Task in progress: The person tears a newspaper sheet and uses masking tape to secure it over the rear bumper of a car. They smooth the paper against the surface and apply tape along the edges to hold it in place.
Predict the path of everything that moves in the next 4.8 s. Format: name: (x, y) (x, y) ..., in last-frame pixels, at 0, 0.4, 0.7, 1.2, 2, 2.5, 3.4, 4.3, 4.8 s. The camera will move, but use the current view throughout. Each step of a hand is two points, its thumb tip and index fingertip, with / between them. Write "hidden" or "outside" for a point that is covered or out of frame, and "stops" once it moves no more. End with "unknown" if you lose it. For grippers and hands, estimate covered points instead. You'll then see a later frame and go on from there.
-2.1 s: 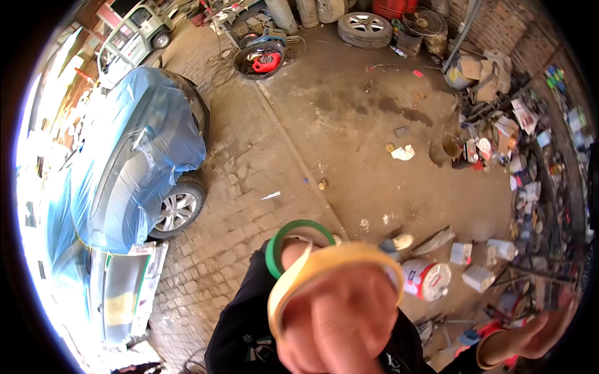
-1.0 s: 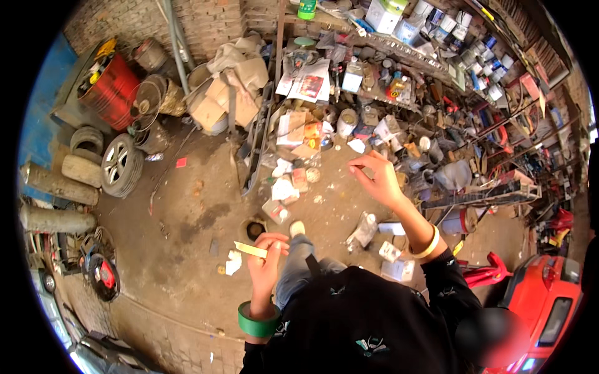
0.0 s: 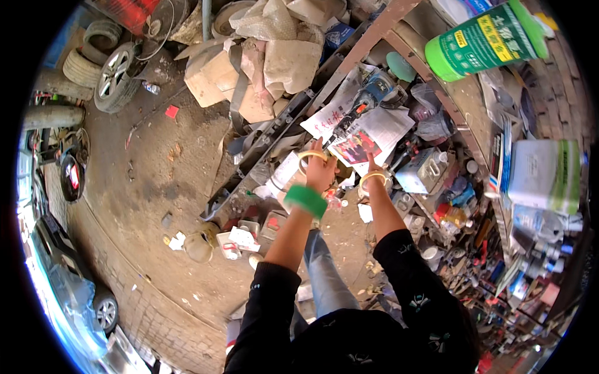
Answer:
roll of beige masking tape: (314, 159) (320, 133) (313, 142) (217, 332) (237, 368) (178, 367) outside outside outside
large newspaper sheet: (369, 140) (387, 150) (386, 190) (275, 293) outside (138, 356) outside outside outside
left hand: (335, 159)/(321, 142) (343, 133)/(335, 139) (327, 141)/(333, 139) (224, 324)/(236, 325) (227, 367)/(221, 360) (173, 364)/(176, 360) (153, 372)/(152, 369) outside outside
right hand: (367, 152)/(369, 168) (405, 151)/(403, 156) (411, 180)/(409, 184) (265, 259)/(284, 255) (152, 373)/(154, 368) (108, 335)/(108, 331) outside outside (120, 368)/(120, 365)

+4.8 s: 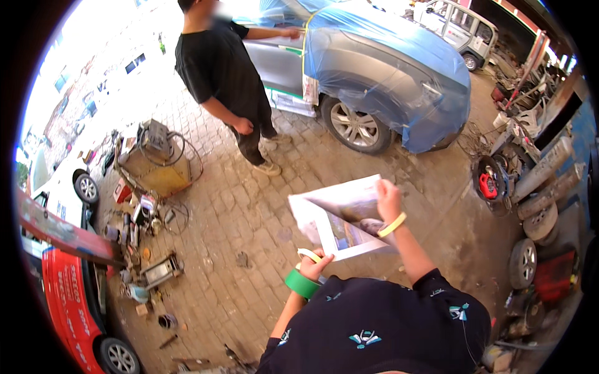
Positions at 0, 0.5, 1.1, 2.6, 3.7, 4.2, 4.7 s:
roll of beige masking tape: (309, 255) (284, 236) (260, 225) (279, 182) (297, 168) (289, 176) (292, 177)
large newspaper sheet: (342, 219) (357, 175) (337, 165) (351, 179) (321, 160) (307, 159) (309, 160)
left hand: (332, 257)/(330, 259) (302, 240)/(302, 238) (276, 219)/(278, 228) (301, 180)/(293, 165) (318, 171)/(320, 176) (308, 187)/(312, 180) (311, 189)/(315, 179)
right hand: (379, 182)/(378, 186) (406, 123)/(400, 129) (359, 127)/(361, 134) (379, 159)/(378, 164) (318, 185)/(328, 171) (313, 189)/(321, 176) unknown

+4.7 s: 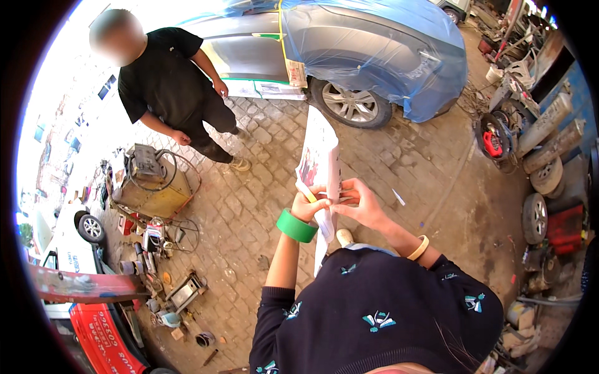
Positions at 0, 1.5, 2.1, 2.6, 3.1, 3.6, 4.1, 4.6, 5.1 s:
roll of beige masking tape: (306, 192) (246, 191) (216, 205) (191, 211) (171, 228) (153, 222) (118, 201) (113, 165) (112, 152)
large newspaper sheet: (321, 168) (329, 162) (341, 156) (327, 165) (256, 153) (206, 143) (166, 123) (151, 128) (136, 126)
left hand: (330, 202)/(331, 188) (261, 178)/(262, 182) (224, 189)/(226, 189) (199, 195)/(202, 196) (175, 212)/(178, 213) (152, 208)/(155, 208) (119, 189)/(122, 189) (117, 158)/(119, 158) (115, 144)/(117, 144)

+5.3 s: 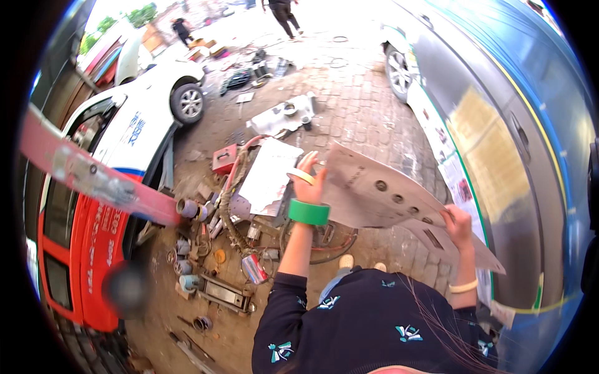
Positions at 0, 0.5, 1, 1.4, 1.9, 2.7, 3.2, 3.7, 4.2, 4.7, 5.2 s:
roll of beige masking tape: (300, 176) (383, 214) (391, 218) (382, 221) (341, 195) (242, 233) (271, 230) (372, 147) (365, 117) (338, 76) (316, 40)
large newspaper sheet: (398, 208) (434, 212) (412, 188) (388, 186) (400, 194) (414, 189) (416, 157) (409, 115) (405, 95) (381, 68) (370, 38)
small newspaper sheet: hidden hidden hidden hidden (364, 157) (281, 184) (288, 187) (276, 181) stops
left hand: (325, 171)/(316, 156) (406, 226)/(401, 194) (415, 227)/(401, 198) (403, 223)/(389, 200) (363, 193)/(361, 183) (242, 216)/(251, 218) (275, 216)/(276, 216) (386, 147)/(385, 152) (375, 115)/(376, 121) (346, 72)/(346, 76) (317, 35)/(316, 37)
right hand: (443, 212)/(445, 211) (439, 195)/(441, 197) (426, 191)/(425, 196) (415, 200)/(411, 206) (428, 191)/(425, 196) (451, 197)/(450, 203) (447, 164)/(448, 168) (442, 130)/(443, 133) (428, 111)/(430, 112) (410, 65)/(412, 68) (385, 41)/(386, 43)

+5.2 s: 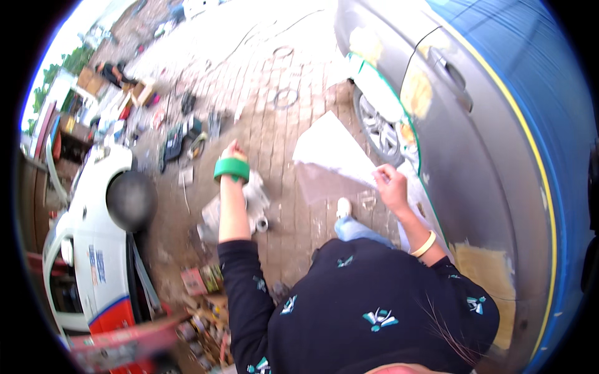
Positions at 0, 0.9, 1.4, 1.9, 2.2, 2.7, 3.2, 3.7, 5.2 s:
roll of beige masking tape: (234, 154) (255, 27) (234, 11) outside outside outside (306, 5) (345, 14) (334, 15)
large newspaper sheet: (339, 164) (323, 88) (295, 72) (309, 74) (325, 73) (348, 78) (383, 89) (404, 101) (377, 121)
left hand: (232, 142)/(233, 149) (264, 31)/(264, 31) (245, 15)/(245, 17) (267, 4)/(266, 4) outside outside (321, 11)/(320, 11) (352, 20)/(353, 21) (342, 20)/(341, 22)
right hand: (373, 173)/(375, 174) (349, 63)/(353, 63) (329, 78)/(333, 78) (350, 85)/(354, 86) (367, 87)/(373, 86) (401, 68)/(407, 70) (424, 53)/(428, 51) (457, 80)/(467, 80) (424, 61)/(427, 61)

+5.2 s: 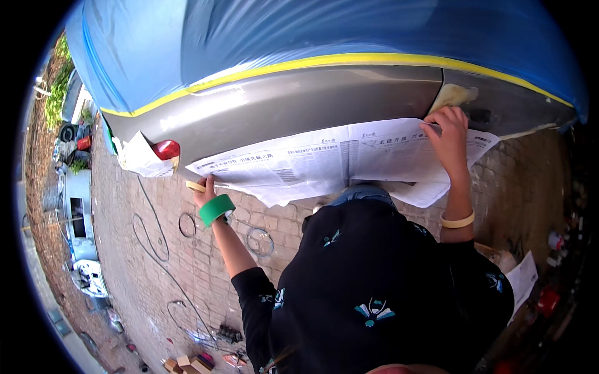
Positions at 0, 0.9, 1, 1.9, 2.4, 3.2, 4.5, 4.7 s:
roll of beige masking tape: (196, 186) (265, 186) (274, 181) (294, 166) (308, 166) (306, 150) (307, 133) (311, 130)
large newspaper sheet: (344, 161) (335, 150) (335, 150) (335, 150) (338, 151) (346, 136) (350, 139) (345, 132)
left hand: (208, 177)/(209, 177) (291, 196)/(286, 187) (295, 193)/(293, 186) (291, 183)/(290, 177) (301, 185)/(296, 170) (292, 172)/(295, 166) (285, 145)/(298, 131) (287, 141)/(298, 135)
right hand: (423, 126)/(429, 123) (297, 178)/(273, 149) (298, 172)/(285, 156) (483, 132)/(482, 132) (487, 124)/(484, 124) (489, 97)/(488, 99) (436, 105)/(462, 94) (380, 121)/(411, 95)

